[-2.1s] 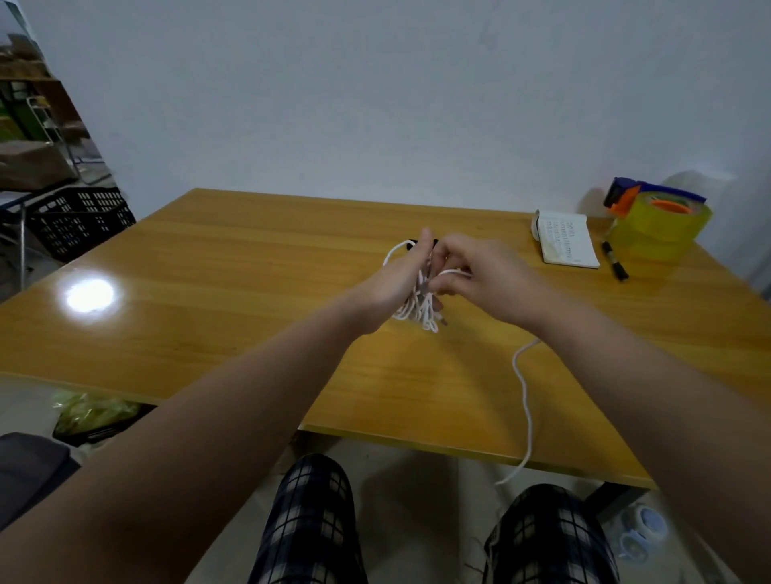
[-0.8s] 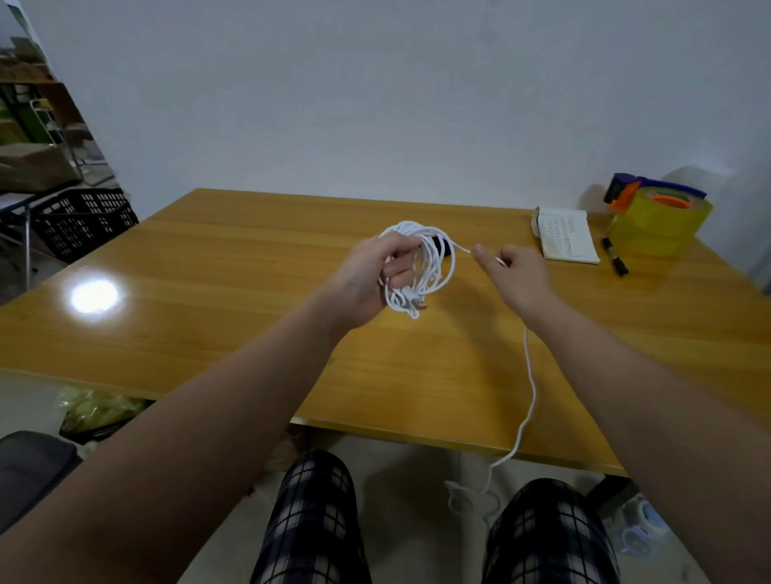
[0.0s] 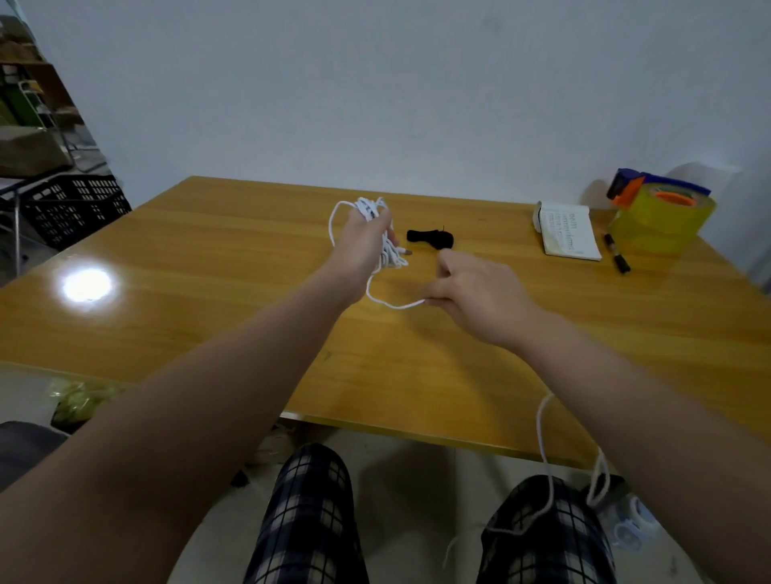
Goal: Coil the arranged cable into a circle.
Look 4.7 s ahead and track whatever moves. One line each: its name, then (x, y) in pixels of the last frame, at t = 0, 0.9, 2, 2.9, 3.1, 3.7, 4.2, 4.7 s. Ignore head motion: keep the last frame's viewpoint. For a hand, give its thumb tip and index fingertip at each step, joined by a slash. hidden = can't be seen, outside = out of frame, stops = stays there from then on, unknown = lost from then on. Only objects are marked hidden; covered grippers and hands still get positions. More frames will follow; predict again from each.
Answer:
white cable: (383, 241) (426, 275) (407, 249) (412, 283) (428, 276) (431, 290) (442, 267) (431, 262)
left hand: (386, 212)/(386, 225) (469, 259)/(427, 278) (400, 235)/(399, 237) (442, 230)/(447, 281) (467, 306)/(432, 296) (451, 262)/(432, 291) (459, 238)/(453, 265) (459, 263)/(427, 278)
right hand: (426, 299)/(422, 295) (451, 256)/(466, 252) (452, 293)/(445, 288) (427, 288)/(435, 276) (440, 294)/(454, 293) (483, 270)/(479, 290) (463, 233)/(437, 267) (456, 297)/(445, 292)

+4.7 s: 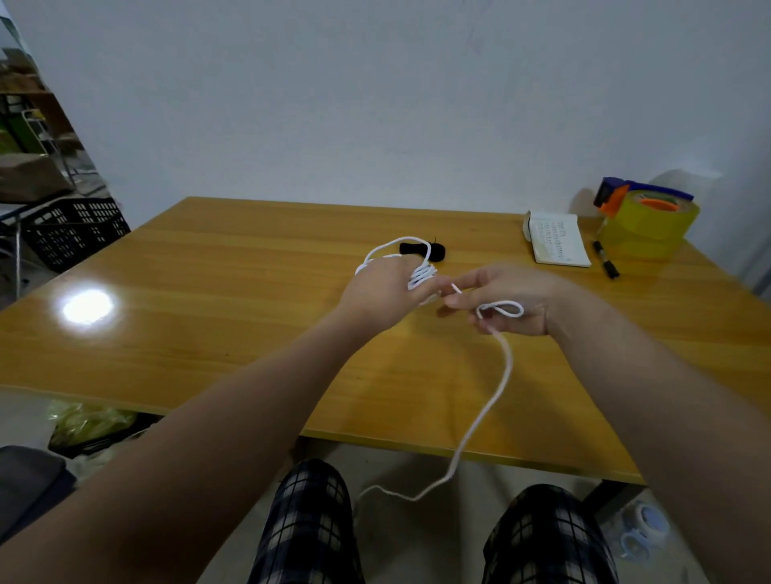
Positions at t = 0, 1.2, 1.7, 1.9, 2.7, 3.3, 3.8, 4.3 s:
white cable: (419, 273) (407, 236) (366, 251) (385, 258) (423, 278) (407, 266) (410, 258) (394, 260)
left hand: (447, 273)/(415, 290) (381, 195)/(389, 220) (343, 217)/(359, 236) (369, 226)/(384, 251) (434, 226)/(421, 265) (393, 213)/(381, 250) (390, 236)/(395, 246) (409, 251)/(411, 266)
right hand: (444, 307)/(435, 303) (468, 291)/(470, 312) (445, 313)/(420, 317) (414, 283)/(394, 291) (439, 228)/(473, 240) (471, 256)/(476, 286) (457, 286)/(444, 275) (426, 301)/(406, 298)

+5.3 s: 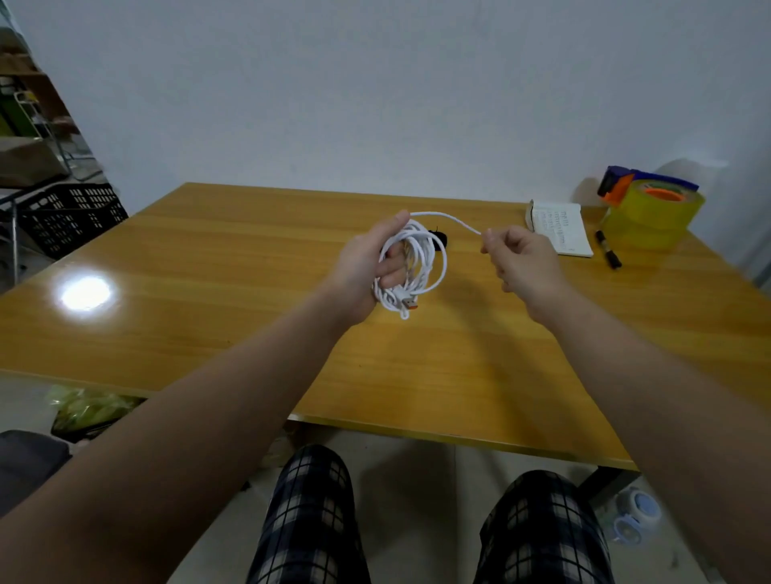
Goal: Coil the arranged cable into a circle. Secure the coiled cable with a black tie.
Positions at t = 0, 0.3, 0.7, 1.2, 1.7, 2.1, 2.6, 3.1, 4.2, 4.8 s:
white cable: (412, 263) (400, 259) (380, 274) (417, 315) (423, 317) (427, 299) (437, 301) (431, 268) (395, 275) (412, 317)
black velcro tie: (435, 240) (435, 240) (435, 240) (435, 240) (435, 240) (435, 240) (435, 240) (435, 240) (419, 227) (425, 257)
left hand: (407, 215)/(391, 250) (378, 223)/(379, 250) (354, 247)/(370, 261) (419, 235)/(456, 286) (405, 219)/(421, 289) (377, 220)/(413, 269) (423, 218)/(443, 253) (424, 282)/(429, 276) (391, 239)/(386, 255) (420, 276)/(413, 246)
right hand: (485, 231)/(483, 253) (456, 275)/(452, 285) (436, 313)/(415, 306) (402, 309)/(426, 290) (412, 282)/(415, 274) (418, 279)/(413, 285) (440, 239)/(432, 274) (453, 228)/(442, 252) (435, 238)/(436, 225) (435, 260)/(429, 264)

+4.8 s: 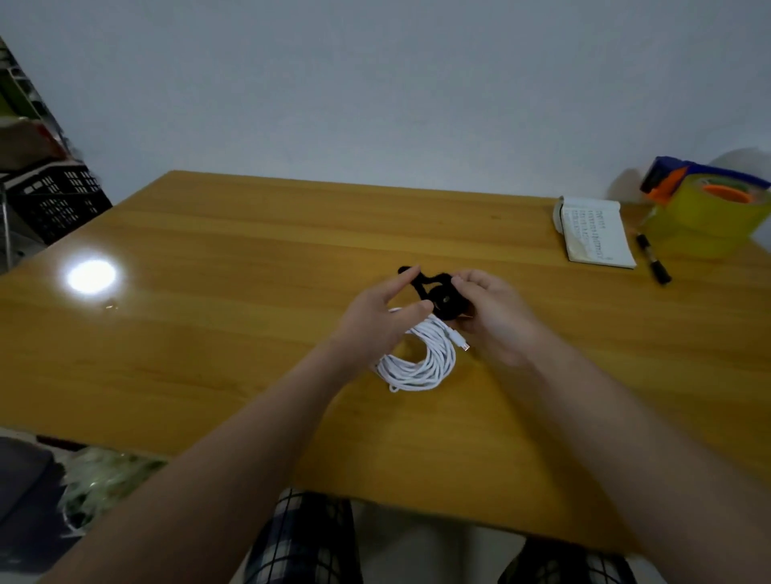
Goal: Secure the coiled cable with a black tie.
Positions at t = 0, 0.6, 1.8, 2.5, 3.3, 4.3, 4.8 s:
white cable: (419, 352) (433, 370) (428, 350) (393, 347) (411, 364) (429, 359) (432, 356)
black velcro tie: (438, 293) (448, 296) (474, 295) (423, 268) (415, 316) (437, 303) (436, 304)
left hand: (430, 303)/(422, 262) (442, 310)/(438, 321) (441, 289)/(447, 285) (387, 294)/(389, 309) (410, 288)/(392, 317) (425, 286)/(429, 315) (446, 278)/(426, 306)
right hand: (449, 279)/(441, 286) (452, 299)/(443, 293) (475, 276)/(480, 305) (427, 283)/(405, 282) (417, 330)/(413, 308) (437, 329)/(435, 299) (440, 323)/(441, 303)

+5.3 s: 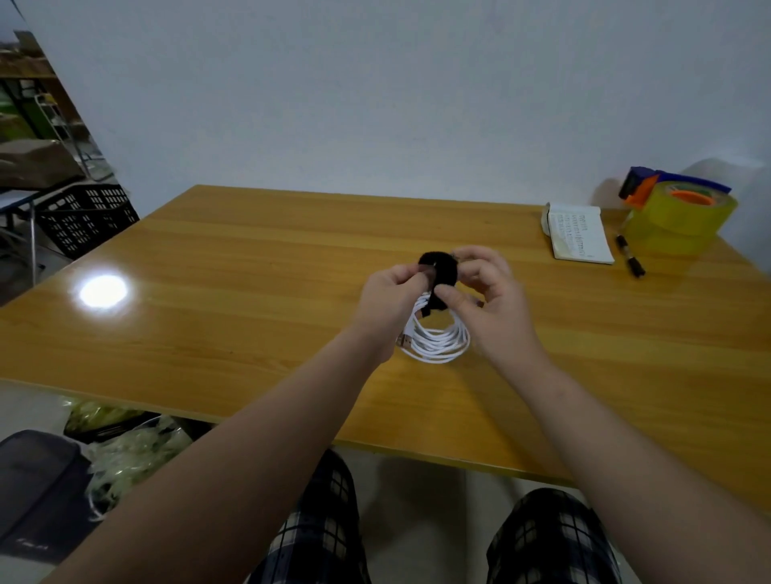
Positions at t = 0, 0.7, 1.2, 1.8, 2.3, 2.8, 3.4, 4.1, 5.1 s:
white cable: (435, 331) (433, 326) (445, 330) (435, 307) (431, 321) (429, 334) (448, 332) (431, 324) (453, 327)
black velcro tie: (438, 275) (451, 272) (462, 272) (435, 273) (430, 287) (434, 301) (465, 290) (437, 290) (441, 293)
left hand: (434, 273)/(443, 272) (423, 256)/(444, 270) (452, 297)/(450, 267) (431, 284)/(428, 253) (431, 297)/(428, 277) (441, 300)/(426, 291) (449, 301)/(446, 296) (438, 310)/(432, 284) (445, 305)/(443, 270)
right hand: (435, 289)/(442, 281) (457, 251)/(461, 251) (464, 255)/(470, 255) (431, 295)/(430, 264) (438, 307)/(427, 266) (435, 310)/(429, 310) (466, 265)/(464, 259) (444, 289)/(434, 273) (445, 316)/(430, 263)

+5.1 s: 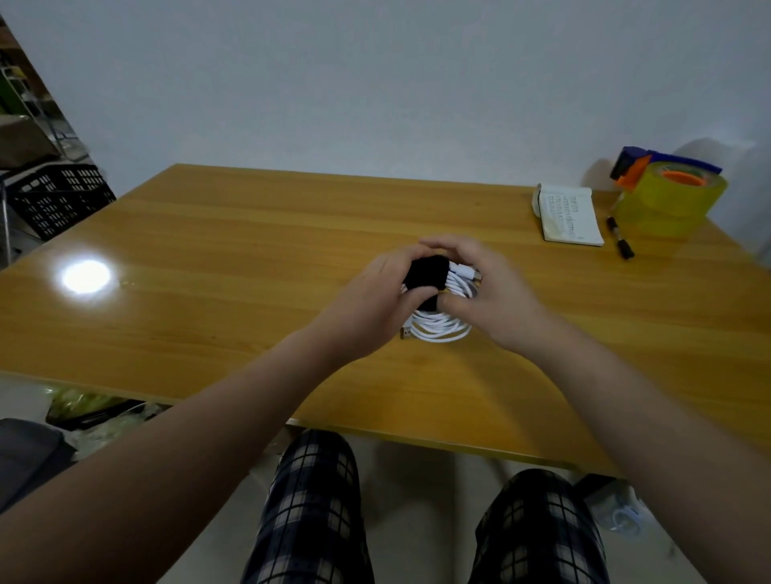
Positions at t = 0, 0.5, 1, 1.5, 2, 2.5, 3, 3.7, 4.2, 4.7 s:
white cable: (440, 309) (410, 288) (449, 306) (428, 301) (431, 306) (425, 294) (429, 292) (434, 316) (436, 260) (431, 255)
black velcro tie: (428, 275) (421, 274) (452, 274) (432, 260) (433, 271) (427, 257) (442, 258) (436, 285) (463, 242) (457, 254)
left hand: (432, 287)/(430, 251) (416, 273)/(411, 246) (434, 292)/(434, 276) (418, 258)/(422, 238) (424, 257)/(427, 247) (422, 238)/(415, 244) (418, 265)/(410, 259) (437, 278)/(431, 273) (437, 280)/(422, 238) (426, 272)/(423, 230)
right hand: (431, 297)/(416, 243) (442, 287)/(434, 287) (447, 228)/(460, 220) (421, 285)/(415, 257) (423, 299)/(420, 249) (433, 261)/(432, 259) (472, 234)/(463, 243) (427, 221)/(442, 293) (461, 213)/(454, 233) (447, 220)/(433, 236)

